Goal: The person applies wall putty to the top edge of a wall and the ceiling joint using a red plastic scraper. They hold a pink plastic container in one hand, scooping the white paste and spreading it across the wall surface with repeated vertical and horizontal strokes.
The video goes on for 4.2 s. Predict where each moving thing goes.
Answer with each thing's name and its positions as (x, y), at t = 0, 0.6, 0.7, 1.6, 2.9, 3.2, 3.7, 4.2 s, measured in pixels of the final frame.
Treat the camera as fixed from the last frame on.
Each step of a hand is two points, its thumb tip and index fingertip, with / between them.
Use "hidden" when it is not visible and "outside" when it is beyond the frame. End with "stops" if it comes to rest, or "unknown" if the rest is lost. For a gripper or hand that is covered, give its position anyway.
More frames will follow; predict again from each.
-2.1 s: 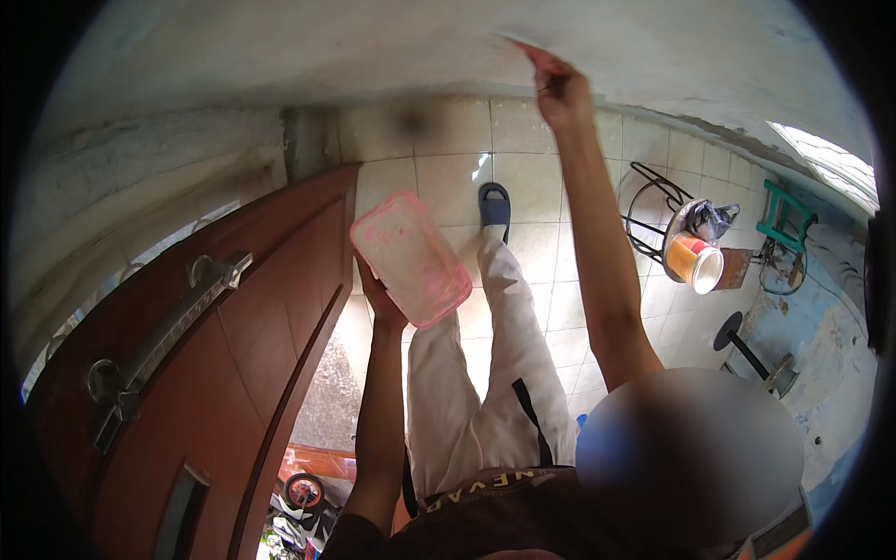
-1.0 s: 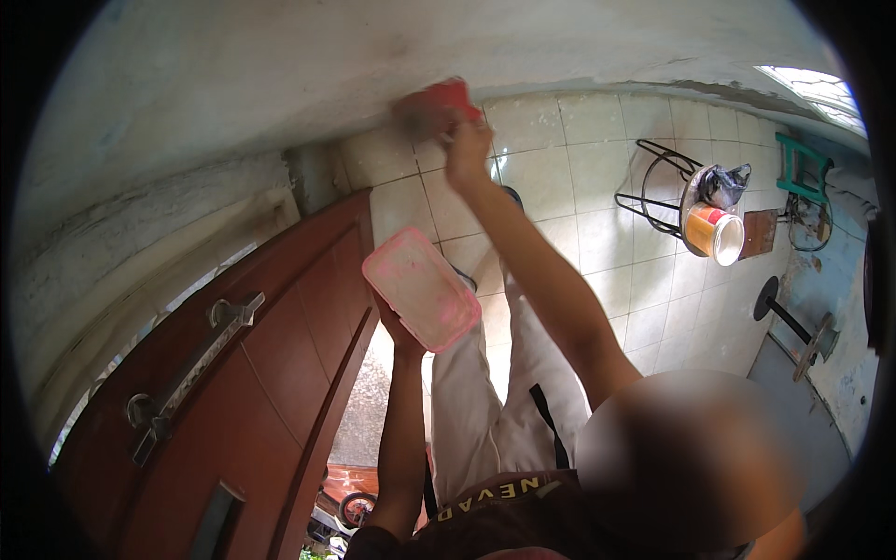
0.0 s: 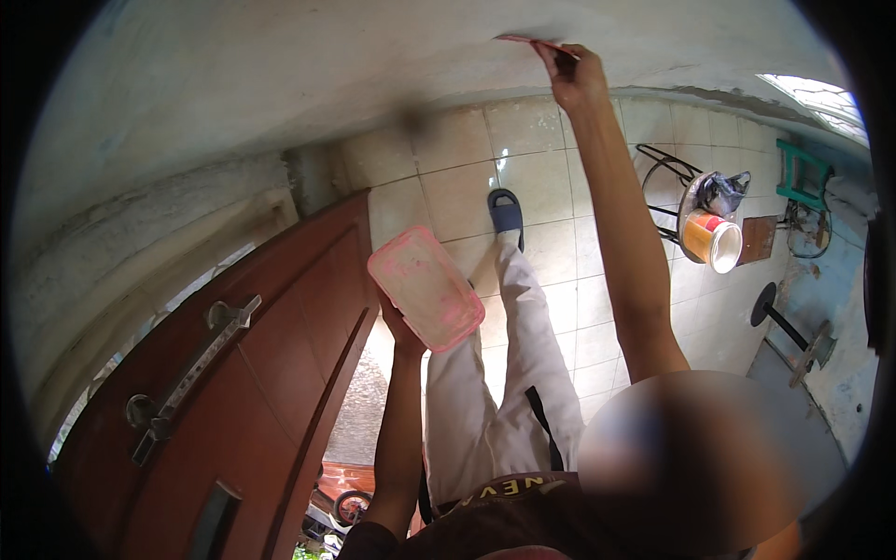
pink plastic container: (426, 288) (433, 283) (431, 285) (432, 293) (418, 303) (426, 300) (420, 267) (421, 267)
red plastic scraper: (540, 45) (521, 67) (538, 49) (396, 95) (485, 61) (553, 86) (417, 284) (472, 274)
left hand: (379, 289)/(404, 266) (384, 284)/(412, 261) (381, 285)/(409, 260) (384, 290)/(409, 266) (369, 307)/(393, 281) (376, 298)/(410, 273) (364, 269)/(406, 245) (365, 260)/(406, 237)
right hand: (564, 46)/(553, 41) (543, 71)/(526, 67) (562, 53)/(545, 48) (421, 109)/(416, 105) (505, 59)/(490, 51) (575, 92)/(559, 80) (423, 287)/(431, 282) (491, 248)/(478, 247)

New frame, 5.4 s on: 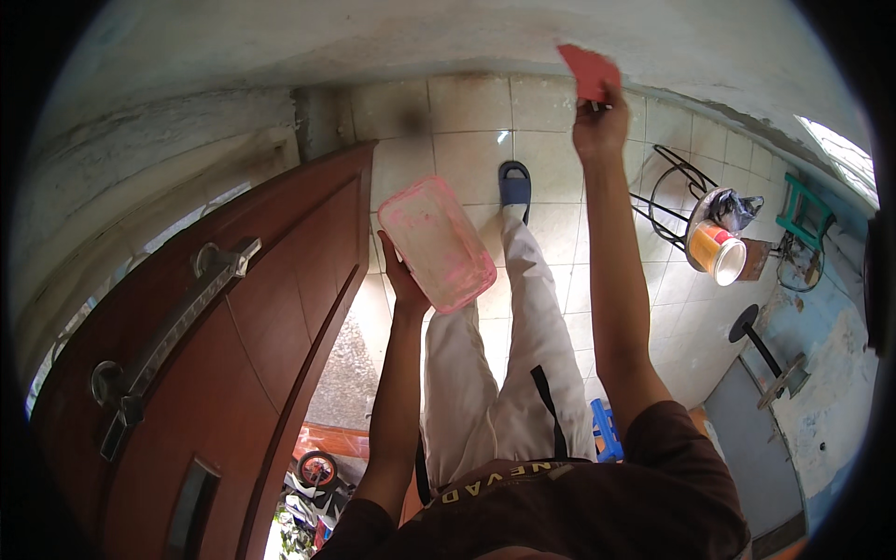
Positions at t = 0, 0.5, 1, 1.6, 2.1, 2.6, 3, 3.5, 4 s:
pink plastic container: (437, 245) (433, 258) (431, 263) (431, 266) (426, 271) (410, 276) (407, 278) (406, 275) (386, 282)
red plastic scraper: (591, 71) (508, 41) (480, 71) (475, 33) (458, 77) (369, 48) (427, 37) (433, 74) (485, 43)
left hand: (380, 239)/(416, 217) (376, 252)/(413, 226) (376, 257)/(412, 232) (380, 258)/(412, 236) (372, 263)/(410, 241) (359, 268)/(396, 247) (352, 270)/(392, 247) (352, 266)/(393, 246) (333, 273)/(373, 250)
right hand: (610, 82)/(604, 74) (512, 45)/(513, 40) (497, 77)/(492, 73) (471, 31)/(471, 26) (470, 75)/(466, 72) (381, 62)/(380, 53) (424, 34)/(422, 27) (441, 74)/(441, 66) (508, 56)/(504, 50)

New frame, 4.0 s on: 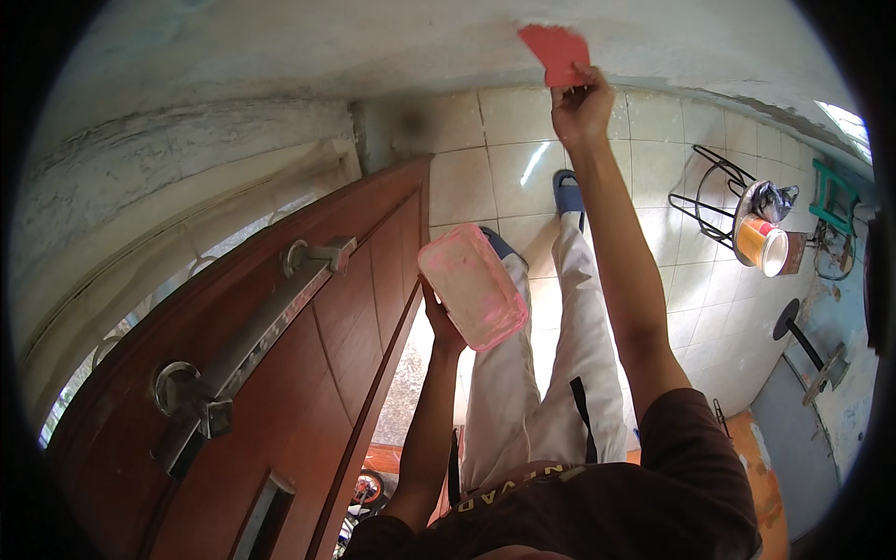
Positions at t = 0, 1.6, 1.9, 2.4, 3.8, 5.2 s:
pink plastic container: (473, 287) (477, 287) (467, 292) (467, 293) (487, 240) (489, 245)
red plastic scraper: (557, 53) (485, 63) (568, 58) (430, 48) (490, 257) (536, 238)
left hand: (420, 279)/(457, 256) (420, 276)/(466, 255) (413, 280)/(455, 260) (414, 286)/(457, 265) (428, 239)/(470, 218) (443, 242)/(471, 217)
right hand: (580, 65)/(574, 60) (496, 63)/(482, 58) (576, 67)/(567, 61) (429, 48)/(425, 43) (506, 256)/(511, 249) (557, 222)/(548, 217)

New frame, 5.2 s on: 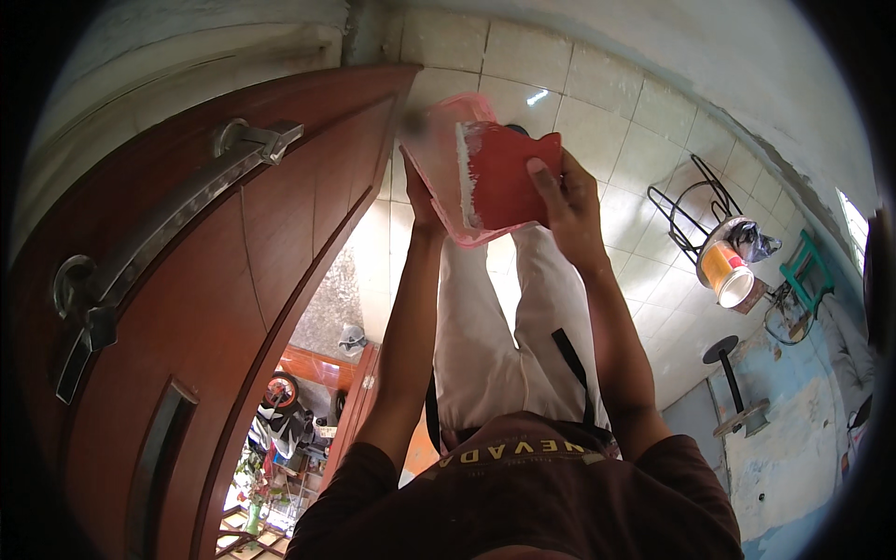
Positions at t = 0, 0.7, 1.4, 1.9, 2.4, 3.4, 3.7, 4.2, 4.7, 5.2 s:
pink plastic container: (451, 168) (440, 186) (455, 184) (439, 192) (454, 197) (462, 198) stops
red plastic scraper: (505, 175) (485, 12) (507, 10) outside outside outside (598, 11) outside outside (579, 19)
left hand: (402, 153)/(440, 134) (382, 183)/(419, 160) (394, 176)/(435, 157) (380, 185)/(418, 164) (396, 183)/(440, 168) (407, 184)/(449, 172) (396, 188)/(440, 172) (397, 187)/(442, 172) (406, 187)/(452, 171) (406, 187)/(451, 171)
right hand: (535, 165)/(526, 157) (495, 13)/(485, 9) (510, 10)/(506, 5) outside (576, 5)/outside outside (601, 25)/(592, 13) outside outside (605, 31)/(599, 25)

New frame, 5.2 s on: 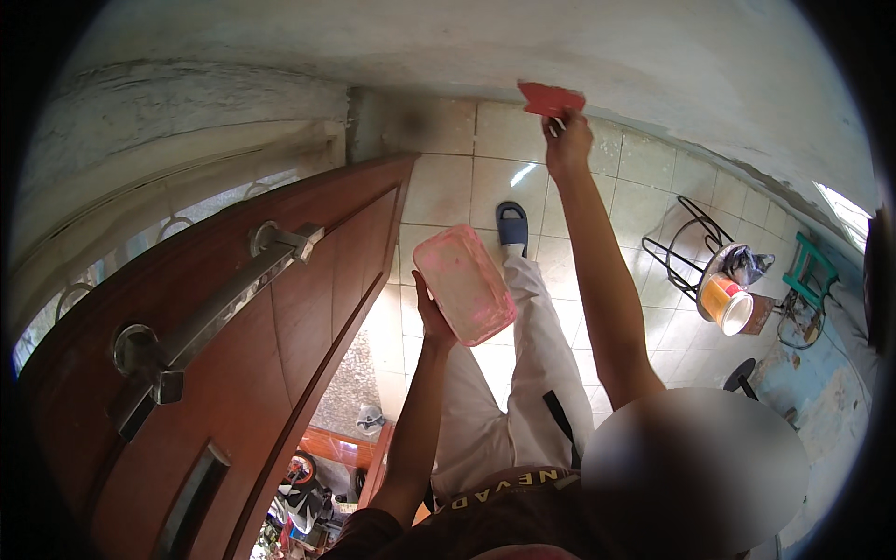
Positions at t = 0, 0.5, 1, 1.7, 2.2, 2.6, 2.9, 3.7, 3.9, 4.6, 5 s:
pink plastic container: (463, 284) (468, 283) (463, 284) (467, 284) (466, 282) (453, 288) (476, 283) (493, 276) (486, 278) (459, 242) (469, 253)
red plastic scraper: (550, 99) (576, 80) (566, 53) (489, 44) (457, 71) (525, 76) (553, 89) (554, 81) (574, 77) (547, 205) (497, 273)
left hand: (415, 275)/(454, 257) (416, 276)/(454, 261) (412, 279)/(451, 260) (414, 280)/(451, 262) (413, 281)/(449, 261) (402, 287)/(438, 265) (423, 275)/(462, 256) (446, 262)/(484, 249) (436, 267)/(475, 252) (400, 242)/(440, 214) (409, 240)/(445, 222)
right hand: (574, 106)/(568, 101) (601, 92)/(589, 84) (595, 72)/(574, 54) (515, 55)/(501, 51) (471, 74)/(458, 71) (546, 94)/(533, 84) (571, 96)/(564, 93) (579, 91)/(572, 88) (602, 100)/(595, 94) (586, 210)/(571, 200) (515, 274)/(519, 266)

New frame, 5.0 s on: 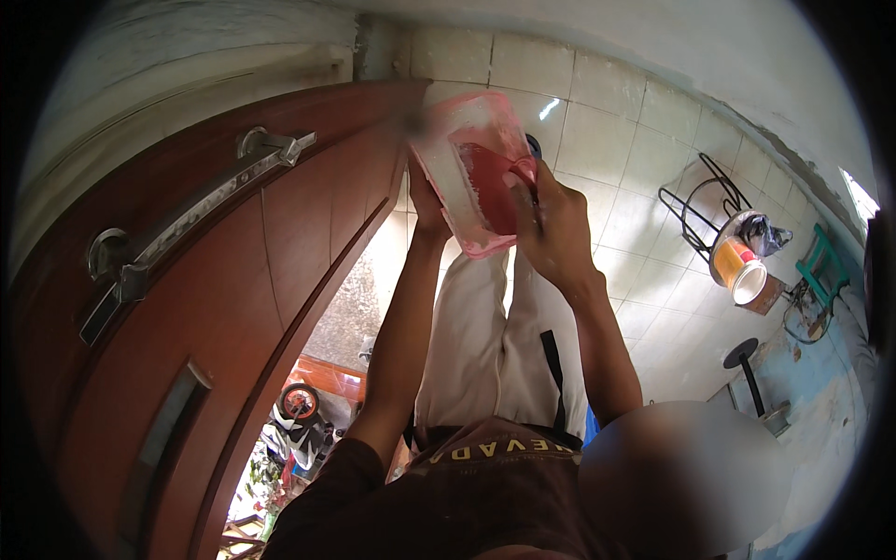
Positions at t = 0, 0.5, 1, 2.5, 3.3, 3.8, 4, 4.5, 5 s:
pink plastic container: (470, 168) (482, 171) (465, 172) (463, 184) (454, 196) (470, 196) (465, 197) (465, 197) (457, 199)
red plastic scraper: (497, 183) (481, 188) (495, 183) (569, 2) outside (538, 29) (556, 1) (588, 39) outside
left hand: (407, 152)/(446, 135) (418, 150)/(462, 153) (418, 149)/(452, 136) (405, 170)/(442, 155) (409, 176)/(446, 164) (419, 172)/(462, 160) (414, 174)/(455, 162) (416, 174)/(459, 162) (406, 177)/(448, 166)
right hand: (516, 185)/(521, 178) (494, 190)/(503, 176) (509, 188)/(520, 185) (559, 2)/outside outside (551, 30)/(549, 24) (573, 7)/(570, 2) (593, 40)/(595, 38) outside

